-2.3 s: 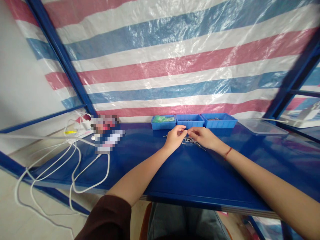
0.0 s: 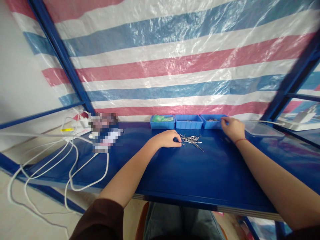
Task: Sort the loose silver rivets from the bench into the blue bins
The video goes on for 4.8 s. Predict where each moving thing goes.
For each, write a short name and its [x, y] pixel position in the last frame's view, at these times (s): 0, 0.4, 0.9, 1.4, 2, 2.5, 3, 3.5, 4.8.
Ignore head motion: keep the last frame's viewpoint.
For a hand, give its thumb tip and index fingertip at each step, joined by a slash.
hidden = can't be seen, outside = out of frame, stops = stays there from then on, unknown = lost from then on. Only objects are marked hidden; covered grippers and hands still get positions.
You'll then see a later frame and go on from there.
silver rivet: [222, 120] [214, 120] hidden hidden hidden hidden hidden hidden hidden
silver rivet: hidden hidden [183, 132] [182, 131] [184, 129] [199, 128] hidden hidden hidden
silver rivet: hidden hidden hidden hidden hidden hidden hidden [186, 131] [211, 120]
left hand: [181, 146]/[182, 144] [180, 144]/[181, 145] [182, 133]/[183, 133] [183, 128]/[183, 127] [181, 127]/[181, 127] [182, 135]/[184, 136] [181, 138]/[183, 137] [186, 134]/[186, 135] [185, 140]/[188, 133]
right hand: [223, 121]/[221, 120] [218, 120]/[216, 119] [184, 135]/[181, 137] [183, 133]/[183, 139] [186, 128]/[186, 127] [198, 127]/[196, 130] [188, 136]/[184, 139] [187, 130]/[185, 128] [211, 118]/[209, 121]

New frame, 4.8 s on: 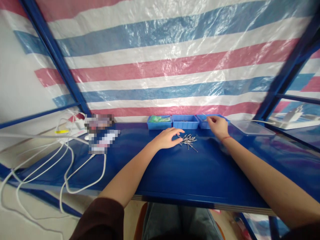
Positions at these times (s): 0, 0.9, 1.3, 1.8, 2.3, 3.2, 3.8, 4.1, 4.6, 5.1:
silver rivet: hidden [181, 131] [181, 129] [181, 127] [186, 125] hidden hidden hidden hidden hidden
left hand: [182, 140]/[184, 133] [180, 132]/[180, 130] [180, 129]/[180, 129] [180, 129]/[180, 128] [183, 132]/[184, 130] [187, 140]/[188, 140] [180, 130]/[181, 131] [180, 129]/[182, 130] [183, 130]/[183, 131] [181, 128]/[179, 127]
right hand: [206, 119]/[205, 121] [180, 135]/[180, 139] [180, 133]/[179, 136] [182, 129]/[181, 129] [188, 124]/[187, 124] [195, 125]/[192, 125] [182, 130]/[181, 129] [182, 128]/[180, 127] [183, 127]/[181, 129] [185, 128]/[182, 128]

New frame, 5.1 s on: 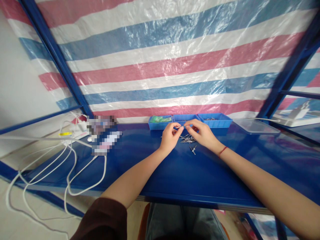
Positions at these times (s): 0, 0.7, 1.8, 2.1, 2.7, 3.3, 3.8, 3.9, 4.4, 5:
silver rivet: [181, 127] [219, 119] hidden hidden hidden hidden hidden hidden hidden hidden
left hand: [183, 128]/[180, 127] [192, 147]/[194, 144] [191, 148]/[191, 147] [192, 147]/[191, 147] [184, 131]/[183, 129] [183, 128]/[182, 128] [182, 129]/[182, 129] [181, 130]/[181, 130] [184, 132]/[183, 129] [189, 143]/[189, 144]
right hand: [187, 128]/[184, 127] [219, 118]/[218, 120] [189, 130]/[184, 127] [187, 131]/[184, 133] [185, 132]/[184, 136] [184, 129]/[183, 132] [186, 129]/[185, 130] [186, 129]/[185, 129] [187, 127]/[188, 128] [213, 120]/[216, 117]

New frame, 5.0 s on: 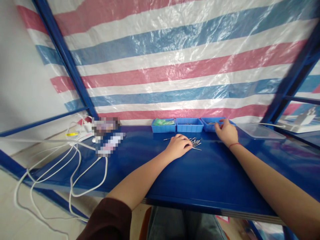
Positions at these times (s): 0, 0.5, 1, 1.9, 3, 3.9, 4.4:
silver rivet: hidden [185, 135] [185, 133] [188, 131] [226, 123] hidden hidden
left hand: [192, 146]/[192, 147] [186, 135]/[187, 136] [183, 129]/[183, 130] [189, 134]/[187, 134] [196, 150]/[197, 149] [188, 135]/[189, 135] [189, 136]/[188, 136]
right hand: [216, 124]/[219, 121] [193, 136]/[191, 135] [185, 137]/[185, 138] [188, 131]/[188, 131] [225, 122]/[223, 124] [189, 132]/[188, 132] [189, 133]/[186, 133]

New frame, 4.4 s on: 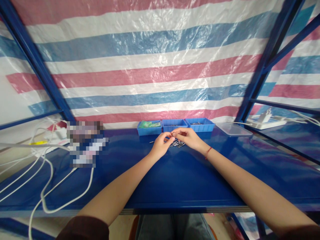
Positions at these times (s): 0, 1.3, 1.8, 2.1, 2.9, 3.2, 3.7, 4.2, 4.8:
silver rivet: [173, 135] [199, 124] hidden hidden hidden hidden hidden hidden hidden
silver rivet: hidden hidden [172, 139] [174, 137] [172, 134] [173, 132] [175, 132] hidden hidden
silver rivet: [152, 142] [152, 142] [152, 142] [152, 142] [152, 142] [152, 142] [152, 142] [160, 137] [169, 132]
left hand: [174, 138]/[173, 137] [174, 146]/[175, 145] [172, 140]/[172, 141] [173, 138]/[174, 139] [171, 134]/[171, 134] [171, 134]/[170, 133] [172, 136]/[172, 136] [156, 139]/[158, 138] [167, 132]/[169, 133]
right hand: [173, 135]/[171, 135] [199, 122]/[197, 125] [178, 139]/[175, 138] [175, 138]/[173, 139] [173, 138]/[172, 139] [175, 133]/[174, 133] [178, 131]/[178, 133] [204, 122]/[204, 119] [174, 132]/[171, 132]

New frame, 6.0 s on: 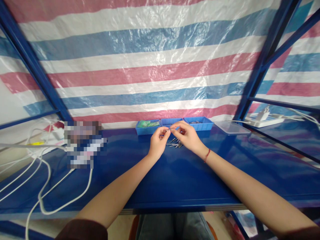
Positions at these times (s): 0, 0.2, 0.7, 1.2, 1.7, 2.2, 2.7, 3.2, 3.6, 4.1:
silver rivet: [170, 129] [169, 129] [172, 132] [208, 121] hidden hidden hidden hidden hidden hidden
left hand: [170, 131]/[169, 130] [169, 131]/[168, 130] [172, 133]/[168, 128] [171, 145]/[171, 140] [170, 140]/[170, 141] [172, 137]/[170, 134] [172, 137]/[172, 137] [170, 135]/[170, 134] [171, 135]/[172, 134] [164, 140]/[166, 141]
right hand: [172, 130]/[171, 130] [173, 129]/[173, 129] [173, 130]/[172, 132] [208, 121]/[205, 123] [179, 136]/[176, 135] [171, 140]/[170, 141] [172, 139]/[171, 141] [174, 135]/[173, 135] [173, 131]/[172, 131] [203, 122]/[205, 116]

